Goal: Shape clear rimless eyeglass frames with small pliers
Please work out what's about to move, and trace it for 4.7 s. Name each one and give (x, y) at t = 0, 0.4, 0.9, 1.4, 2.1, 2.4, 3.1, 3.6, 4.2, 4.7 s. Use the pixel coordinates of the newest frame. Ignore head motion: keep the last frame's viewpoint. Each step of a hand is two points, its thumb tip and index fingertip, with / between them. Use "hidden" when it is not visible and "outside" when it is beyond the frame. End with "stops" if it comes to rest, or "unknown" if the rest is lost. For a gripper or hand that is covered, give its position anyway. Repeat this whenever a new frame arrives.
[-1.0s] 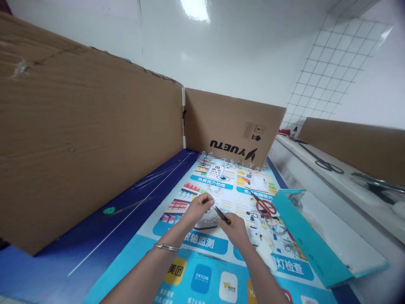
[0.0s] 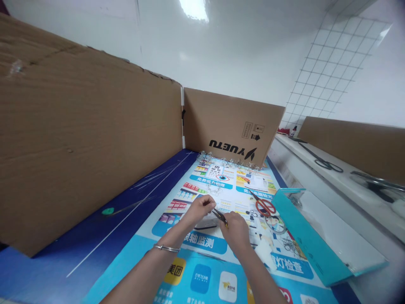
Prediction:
right hand: (223, 221)/(224, 218) (222, 222)/(223, 220) (223, 224)/(225, 223) (223, 225)/(224, 225) (223, 225)/(225, 227) (223, 226)/(226, 227) (223, 225)/(226, 227) (221, 222)/(222, 217) (219, 222)/(220, 215) (221, 221)/(223, 219)

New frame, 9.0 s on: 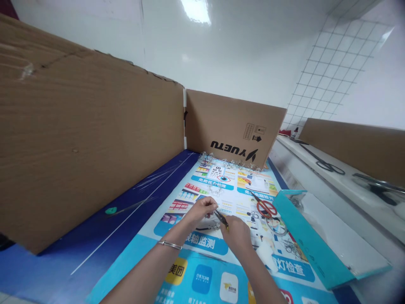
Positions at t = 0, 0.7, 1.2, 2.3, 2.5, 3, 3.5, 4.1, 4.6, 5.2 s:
small dark pliers: (221, 218) (222, 219) (223, 219) (224, 213) (226, 212) (226, 212) (233, 208) (227, 210) (224, 212) (232, 208)
clear rimless eyeglass frame: (211, 220) (214, 220) (215, 221) (214, 215) (216, 216) (216, 216) (219, 217) (218, 220) (215, 219) (222, 223)
left hand: (217, 205)/(216, 208) (219, 209)/(219, 210) (219, 208)/(220, 210) (210, 197)/(209, 197) (211, 198)/(210, 199) (211, 199)/(210, 201) (215, 203)/(214, 206) (219, 209)/(220, 212) (214, 204)/(216, 207) (216, 210)/(219, 213)
right hand: (223, 223)/(226, 224) (224, 224)/(228, 226) (225, 223)/(227, 225) (222, 219)/(222, 222) (224, 217)/(222, 220) (222, 219)/(221, 216) (228, 212)/(228, 210) (224, 214)/(221, 213) (220, 217)/(219, 214) (227, 212)/(226, 214)

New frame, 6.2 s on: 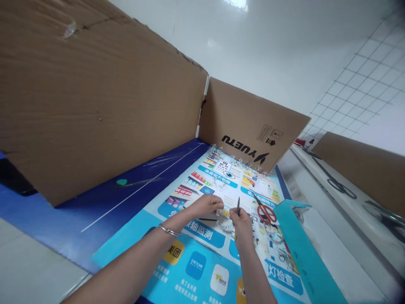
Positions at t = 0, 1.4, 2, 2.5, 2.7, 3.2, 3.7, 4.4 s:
clear rimless eyeglass frame: (225, 219) (221, 215) (222, 217) (220, 216) (219, 216) (220, 215) (219, 215) (218, 211)
left hand: (223, 206)/(223, 211) (224, 200)/(225, 201) (226, 207)/(227, 201) (224, 202)/(225, 199) (224, 204)/(224, 203) (221, 203)/(224, 203) (221, 202)/(224, 202) (219, 197)/(221, 197)

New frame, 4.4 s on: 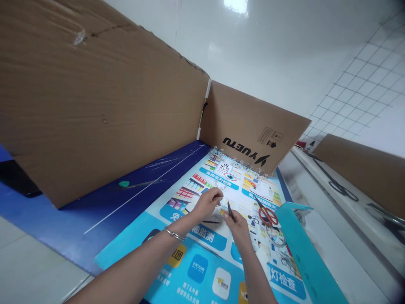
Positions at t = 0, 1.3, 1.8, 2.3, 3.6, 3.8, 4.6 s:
small dark pliers: (230, 212) (225, 218) stops
clear rimless eyeglass frame: (220, 213) (212, 215) stops
right hand: (227, 215)/(225, 214) (223, 222)/(222, 226) (222, 223)/(220, 228) (221, 222)/(223, 232) (222, 223)/(223, 230) (222, 222)/(223, 228) (222, 223)/(223, 224)

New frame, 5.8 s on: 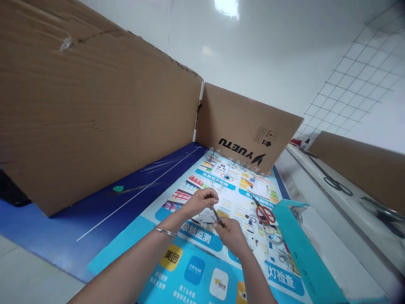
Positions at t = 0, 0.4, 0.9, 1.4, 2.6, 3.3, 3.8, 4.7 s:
clear rimless eyeglass frame: (208, 216) (206, 216) (203, 217) (205, 215) (207, 210) (210, 206) (209, 211) (209, 221)
left hand: (216, 201)/(217, 200) (217, 200)/(216, 199) (215, 201)/(214, 199) (216, 200)/(215, 198) (214, 192)/(213, 192) (218, 193)/(216, 195) (218, 195)/(217, 196) (219, 201)/(216, 202)
right hand: (217, 223)/(217, 231) (214, 223)/(212, 227) (211, 223)/(208, 230) (211, 222)/(212, 232) (209, 218)/(207, 227) (214, 213)/(214, 223) (214, 217)/(212, 227) (214, 226)/(211, 227)

